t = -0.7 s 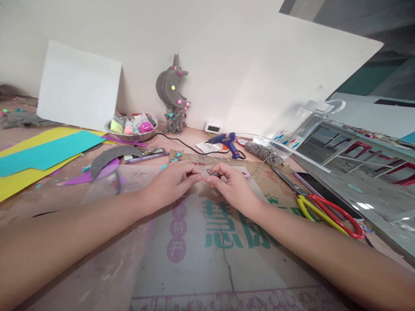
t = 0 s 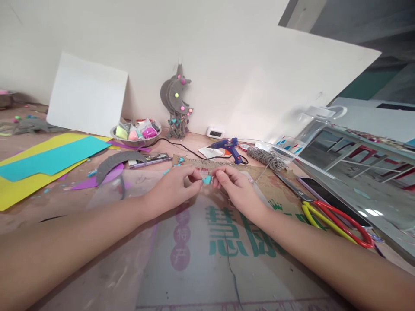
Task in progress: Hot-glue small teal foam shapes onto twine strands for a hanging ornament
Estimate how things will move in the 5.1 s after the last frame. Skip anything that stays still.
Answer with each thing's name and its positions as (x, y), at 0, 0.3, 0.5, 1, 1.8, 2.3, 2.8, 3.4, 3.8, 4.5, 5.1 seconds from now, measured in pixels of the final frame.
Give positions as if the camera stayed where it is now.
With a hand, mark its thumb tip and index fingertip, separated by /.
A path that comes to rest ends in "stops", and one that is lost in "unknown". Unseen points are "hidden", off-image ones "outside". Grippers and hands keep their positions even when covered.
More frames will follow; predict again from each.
small teal foam shape: (207, 180) (204, 176) (205, 177) (204, 176) (206, 181) (205, 178) (204, 177) (201, 173) (201, 175) stops
small pink-handled snips: (245, 180) (245, 180) (245, 180) (245, 180) (245, 180) (245, 180) (231, 175) (223, 173) (213, 180) stops
left hand: (200, 181)/(200, 186) (200, 178)/(198, 183) (203, 179)/(200, 184) (204, 178)/(198, 186) (202, 182)/(201, 190) (203, 179)/(201, 186) (204, 176)/(199, 185) (201, 171)/(195, 181) (201, 172)/(195, 182) (200, 176)/(194, 184) (201, 175)/(196, 185)
right hand: (217, 171)/(213, 178) (212, 179)/(210, 186) (210, 180)/(209, 187) (209, 178)/(206, 179) (210, 181)/(211, 190) (212, 175)/(211, 183) (232, 177)/(227, 173) (227, 173)/(221, 166) (216, 186)/(212, 176) stops

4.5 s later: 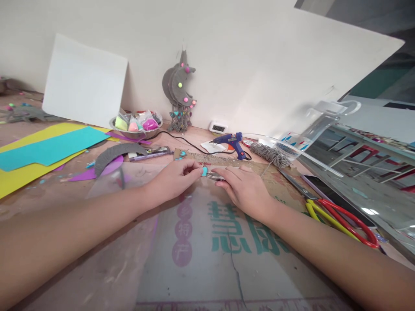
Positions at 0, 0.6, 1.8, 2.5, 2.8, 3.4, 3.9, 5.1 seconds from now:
small teal foam shape: (204, 172) (205, 172) (205, 169) (210, 173) (210, 175) (208, 175) (210, 178) (213, 174)
small pink-handled snips: (217, 177) (217, 178) (227, 159) (231, 163) stops
left hand: (203, 170)/(197, 179) (204, 170)/(199, 180) (205, 167)/(200, 177) (207, 173)/(206, 181) (210, 175)/(203, 185) (206, 178)/(204, 186) (207, 182)/(204, 189) (211, 176)/(203, 176)
right hand: (217, 184)/(213, 171) (218, 183)/(214, 172) (230, 165)/(225, 156) (215, 177)/(211, 183) (214, 178)/(210, 181) (215, 177)/(212, 185) (215, 177)/(212, 181) (217, 173)/(219, 179)

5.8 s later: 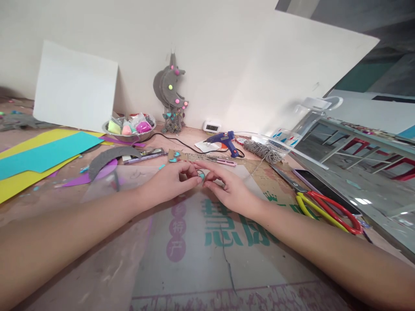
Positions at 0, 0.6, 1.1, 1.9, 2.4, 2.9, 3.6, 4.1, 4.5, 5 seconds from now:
small teal foam shape: (202, 175) (199, 174) (199, 174) (201, 172) (197, 165) (198, 168) (196, 163) stops
gray twine strand: (223, 238) (222, 237) (223, 237) (222, 239) (223, 225) (223, 224) (223, 222) (222, 225) stops
blue hot glue gun: (224, 139) (224, 139) (224, 139) (224, 139) (224, 139) (225, 139) (237, 132) (236, 172) (233, 174) (232, 176)
left hand: (201, 180)/(194, 183) (198, 170)/(196, 175) (199, 170)/(195, 175) (200, 174)/(198, 180) (197, 168)/(190, 177) (197, 170)/(194, 177) (194, 167)/(189, 175) stops
right hand: (209, 182)/(197, 163) (205, 176)/(202, 178) (213, 166)/(210, 159) (208, 173)/(205, 180) (225, 163)/(228, 168) (221, 145)/(222, 141) (230, 139)/(227, 143) (226, 178)/(231, 179) (224, 181)/(227, 183) (223, 182)/(227, 183)

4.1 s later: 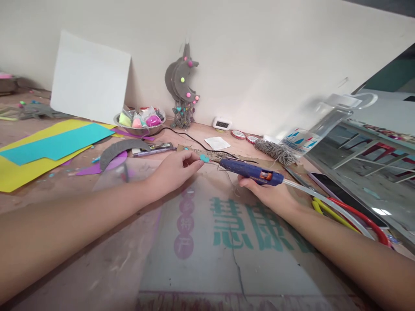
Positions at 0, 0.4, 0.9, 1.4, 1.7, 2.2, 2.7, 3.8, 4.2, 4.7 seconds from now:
blue hot glue gun: (252, 172) (248, 174) (246, 175) (246, 175) (246, 175) (246, 175) (247, 173) (246, 174) (246, 174) (252, 134)
right hand: (238, 178)/(242, 179) (236, 180)/(239, 183) (234, 181)/(238, 183) (234, 181)/(240, 183) (234, 180)/(240, 183) (233, 180)/(241, 183) (234, 180)/(240, 182) (235, 179)/(240, 182) (233, 182)/(236, 181) (243, 142)/(243, 142)

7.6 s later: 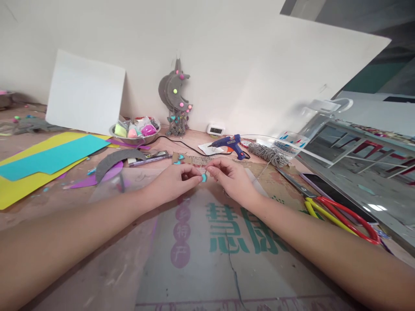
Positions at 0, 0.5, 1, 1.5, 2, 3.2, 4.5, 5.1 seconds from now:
left hand: (203, 178)/(202, 182) (200, 171)/(197, 179) (200, 172)/(197, 179) (201, 175)/(200, 181) (200, 173)/(198, 180) (200, 175)/(201, 175) (194, 174)/(203, 168) (199, 169)/(199, 175)
right hand: (209, 167)/(207, 169) (208, 171)/(206, 178) (205, 174)/(202, 173) (205, 174)/(204, 175) (212, 163)/(208, 179) (207, 172)/(206, 174) (208, 171)/(208, 173) (206, 175)/(204, 175)

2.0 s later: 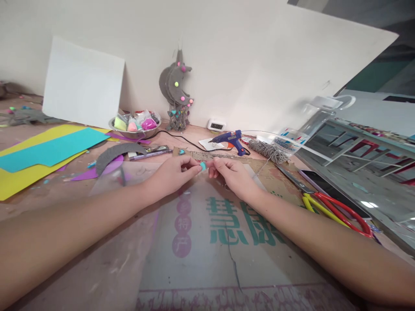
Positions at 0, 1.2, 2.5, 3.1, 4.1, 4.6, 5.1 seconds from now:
left hand: (202, 167)/(199, 174) (202, 169)/(203, 169) (196, 168)/(204, 162) (201, 164)/(201, 169) (206, 168)/(205, 165) (201, 167)/(197, 171) (203, 169)/(199, 173)
right hand: (214, 158)/(210, 173) (209, 166)/(207, 168) (210, 166)/(209, 168) (208, 169)/(205, 170) (211, 164)/(210, 166) (225, 148)/(224, 153) (228, 161)/(223, 160)

